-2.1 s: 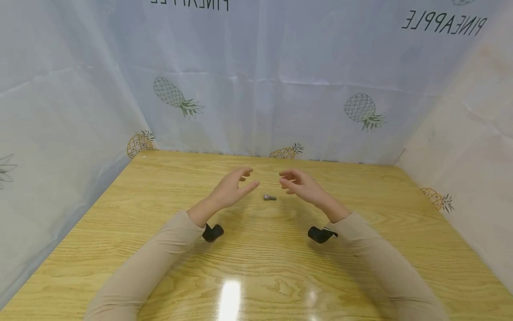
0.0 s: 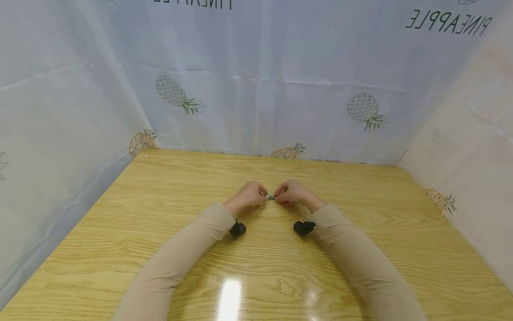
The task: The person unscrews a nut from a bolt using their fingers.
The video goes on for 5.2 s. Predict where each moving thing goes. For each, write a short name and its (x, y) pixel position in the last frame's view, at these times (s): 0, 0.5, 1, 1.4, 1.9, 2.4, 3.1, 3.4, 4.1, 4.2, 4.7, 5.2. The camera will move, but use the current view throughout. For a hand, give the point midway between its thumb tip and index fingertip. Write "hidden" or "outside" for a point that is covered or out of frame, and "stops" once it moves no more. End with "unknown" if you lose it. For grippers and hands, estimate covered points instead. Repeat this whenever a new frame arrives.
silver metal bolt: (271, 198) (270, 198) (270, 195) (271, 190) (271, 183) (271, 179) (269, 185) stops
small silver nut: (269, 198) (269, 198) (268, 195) (269, 190) (269, 183) (269, 179) (269, 185) (269, 185) (270, 184) (270, 183) hidden hidden
left hand: (266, 199) (266, 200) (266, 197) (267, 191) (268, 183) stops
right hand: (275, 200) (275, 201) (275, 199) (275, 191) (276, 184) (277, 181) (270, 185) stops

